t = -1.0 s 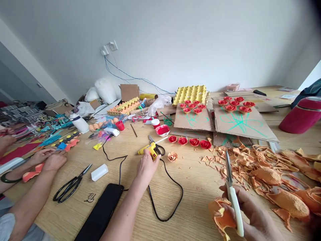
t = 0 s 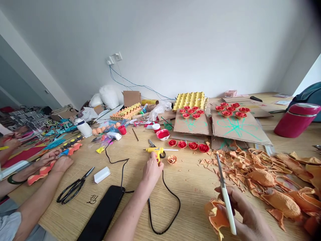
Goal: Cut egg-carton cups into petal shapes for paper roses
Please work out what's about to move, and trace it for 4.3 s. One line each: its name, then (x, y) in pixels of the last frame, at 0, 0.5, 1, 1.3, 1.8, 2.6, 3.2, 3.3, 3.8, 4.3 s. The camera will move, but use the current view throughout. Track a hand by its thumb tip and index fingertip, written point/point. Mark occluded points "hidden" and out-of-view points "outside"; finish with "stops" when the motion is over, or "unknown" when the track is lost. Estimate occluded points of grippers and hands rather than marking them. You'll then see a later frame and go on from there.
white-handled scissors: (224, 191) (224, 191) (230, 185) (231, 185) (231, 185) (232, 184) (227, 186) (226, 186) (227, 188) (227, 190)
orange egg-carton cup: (217, 216) (216, 214) (219, 206) (221, 205) (220, 206) (220, 203) (217, 204) (216, 204) (218, 206) (218, 208)
left hand: (159, 162)/(157, 158) (158, 161)/(157, 159) (160, 160)/(163, 157) (163, 157)/(165, 158) (157, 162)/(162, 159) (200, 179)/(199, 172) (221, 218)/(220, 195) (220, 217)/(220, 196) (223, 222)/(224, 198) (220, 218)/(224, 200)
right hand: (217, 206)/(213, 193) (216, 206)/(213, 194) (219, 197)/(217, 187) (222, 196)/(218, 187) (221, 196)/(217, 186) (221, 195)/(219, 186) (220, 198)/(221, 197) (220, 198)/(221, 196) (222, 199)/(224, 199) (222, 199)/(224, 202)

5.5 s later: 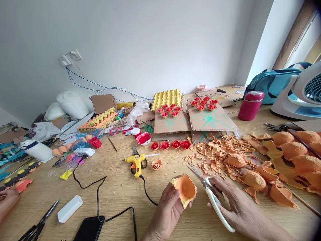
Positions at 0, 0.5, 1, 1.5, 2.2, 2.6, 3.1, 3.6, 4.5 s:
white-handled scissors: (211, 193) (207, 197) (205, 197) (204, 200) (205, 203) (205, 203) (206, 205) (205, 205) (204, 209)
orange egg-carton cup: (185, 189) (180, 188) (181, 192) (188, 197) (186, 198) (187, 200) (188, 203) (186, 204) (188, 209)
left hand: (180, 190)/(182, 179) (175, 185)/(177, 175) (179, 185)/(185, 181) (187, 190)/(191, 191) (182, 187)/(189, 194) (185, 189)/(192, 196) (186, 190)/(194, 197) (184, 189)/(192, 193) (188, 196)/(193, 199)
right hand: (210, 200)/(209, 198) (211, 204)/(208, 197) (207, 202)/(206, 198) (207, 206)/(207, 202) (207, 210)/(212, 211) (207, 209)/(210, 210) (207, 212)/(211, 214) (207, 212)/(215, 217) (206, 217)/(211, 220)

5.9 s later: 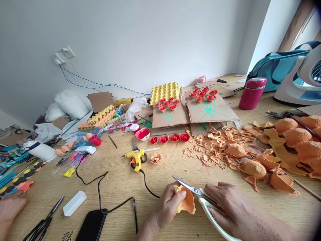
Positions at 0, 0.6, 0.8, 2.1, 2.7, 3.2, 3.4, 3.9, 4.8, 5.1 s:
white-handled scissors: (204, 199) (201, 193) (201, 191) (203, 188) (203, 187) (203, 187) (203, 189) stops
orange egg-carton cup: (186, 200) (199, 220) (201, 225) (176, 172) (182, 179) stops
left hand: (188, 191)/(191, 194) (205, 207)/(209, 213) (208, 216)/(210, 220) (179, 179)/(179, 171) (187, 188)/(181, 171) (185, 188)/(182, 172) (184, 187)/(181, 174) (183, 188)/(179, 172) (183, 189)/(182, 174) (181, 188)/(176, 170)
right hand: (204, 205)/(212, 212) (199, 206)/(199, 203) (201, 209)/(198, 204) (203, 194)/(207, 195) (205, 195)/(206, 191) (205, 195)/(210, 196) (205, 195)/(210, 198) (204, 196)/(211, 201) (204, 197)/(211, 200) (202, 194)/(211, 202)

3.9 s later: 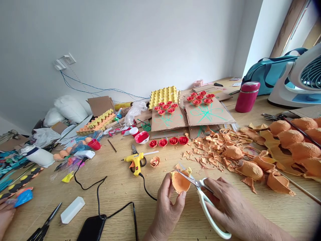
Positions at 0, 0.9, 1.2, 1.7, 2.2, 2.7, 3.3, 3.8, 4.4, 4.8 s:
orange egg-carton cup: (181, 181) (182, 183) (181, 183) (183, 185) (183, 184) (181, 182) (183, 184) (182, 182) (181, 183) (185, 187)

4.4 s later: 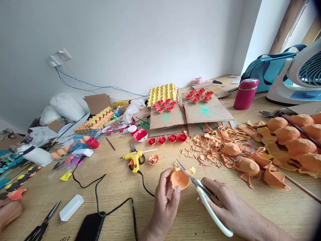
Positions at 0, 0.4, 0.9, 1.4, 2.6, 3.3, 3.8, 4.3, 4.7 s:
orange egg-carton cup: (180, 179) (184, 183) (182, 182) (179, 178) (184, 185) (178, 183) (183, 184) (181, 182) (181, 179)
left hand: (177, 185)/(174, 171) (181, 190)/(181, 175) (179, 187)/(177, 172) (177, 182)/(174, 169) (181, 185)/(182, 179) (169, 180)/(173, 173) (183, 190)/(179, 175) (179, 185)/(178, 171) (185, 190)/(176, 171)

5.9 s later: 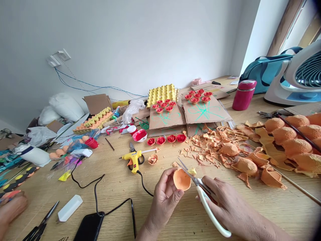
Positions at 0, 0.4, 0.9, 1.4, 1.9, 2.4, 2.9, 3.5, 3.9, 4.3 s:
orange egg-carton cup: (182, 179) (183, 181) (184, 181) (179, 176) (175, 173) (182, 182) (182, 182) (178, 180) (183, 184) (181, 184)
left hand: (183, 189)/(178, 171) (186, 193)/(180, 173) (185, 192)/(180, 172) (179, 185)/(175, 168) (168, 177)/(172, 168) (178, 186)/(180, 174) (175, 184)/(179, 175) (170, 179)/(175, 172) (175, 185)/(180, 178) (172, 181)/(178, 176)
right hand: (197, 192)/(206, 202) (196, 193)/(205, 199) (197, 191)/(206, 200) (197, 191)/(208, 201) (197, 193)/(205, 199) (199, 194)/(205, 193) (198, 196)/(208, 199) (198, 194)/(208, 202) (198, 197)/(205, 197) (199, 196)/(210, 202)

